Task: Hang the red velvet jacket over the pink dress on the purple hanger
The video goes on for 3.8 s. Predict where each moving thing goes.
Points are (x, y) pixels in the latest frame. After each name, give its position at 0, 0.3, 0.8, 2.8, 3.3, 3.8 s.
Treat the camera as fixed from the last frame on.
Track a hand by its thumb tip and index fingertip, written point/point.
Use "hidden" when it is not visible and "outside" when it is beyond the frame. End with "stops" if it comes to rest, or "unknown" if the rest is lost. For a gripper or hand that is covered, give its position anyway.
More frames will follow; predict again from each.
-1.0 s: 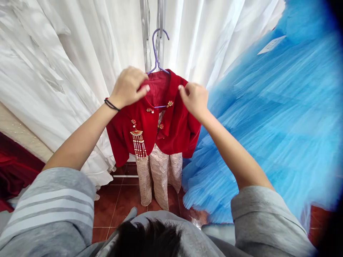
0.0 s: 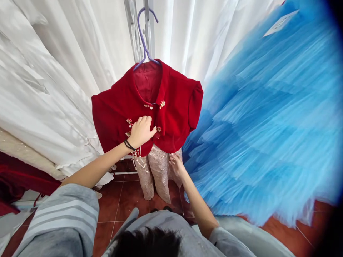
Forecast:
pink brocade dress: (158, 168) (158, 168) (158, 168) hidden (154, 151) (153, 148)
left hand: (155, 128)/(152, 124) (162, 126)/(157, 125) (134, 116)/(133, 115) unknown
right hand: (172, 155)/(173, 156) (166, 157)/(166, 156) (165, 158)/(168, 161) unknown

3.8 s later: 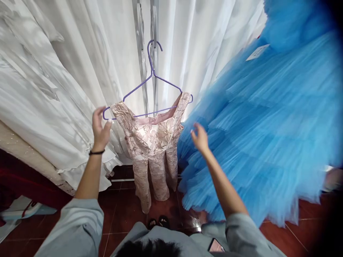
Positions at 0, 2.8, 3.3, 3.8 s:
pink brocade dress: (155, 151) hidden (155, 179) (152, 161)

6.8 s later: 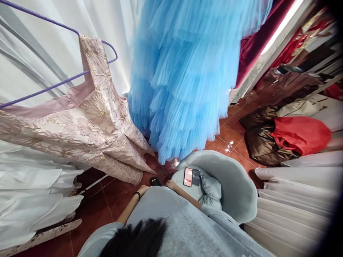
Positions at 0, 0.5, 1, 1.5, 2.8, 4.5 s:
red velvet jacket: hidden (154, 181) (132, 171) (129, 158) (105, 205) (28, 131)

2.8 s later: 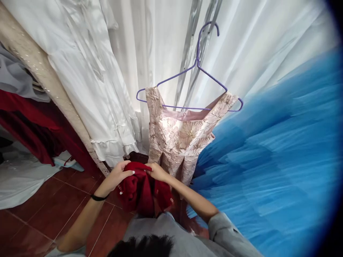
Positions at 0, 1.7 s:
red velvet jacket: (142, 189) (159, 119)
left hand: (135, 171)/(135, 168) (147, 106)/(137, 96)
right hand: (147, 171)/(140, 168) (158, 57)/(161, 58)

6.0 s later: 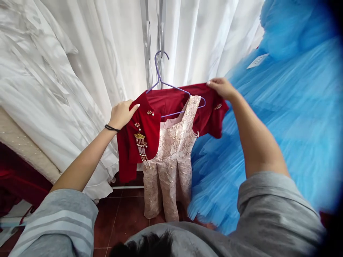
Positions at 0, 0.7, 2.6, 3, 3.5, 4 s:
red velvet jacket: (150, 125) (155, 126) (160, 129) (157, 129) (162, 130) (158, 133)
left hand: (138, 104)/(133, 108) (138, 109)/(134, 110) (148, 120)/(146, 122) (156, 113)/(154, 117) (152, 95)/(154, 97) (149, 90)/(146, 101)
right hand: (207, 82)/(205, 88) (192, 111)/(189, 115) (183, 157)/(188, 162) (154, 131)/(156, 135) (144, 108)/(149, 120) (168, 85)/(173, 95)

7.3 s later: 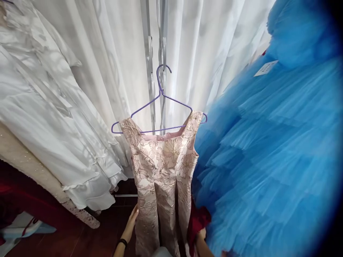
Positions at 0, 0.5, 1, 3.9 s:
pink brocade dress: (163, 178) (160, 176) (160, 170) (147, 187)
left hand: (140, 210)/(141, 205) (142, 207)/(141, 203) (121, 138)/(117, 127) (99, 150)/(91, 143)

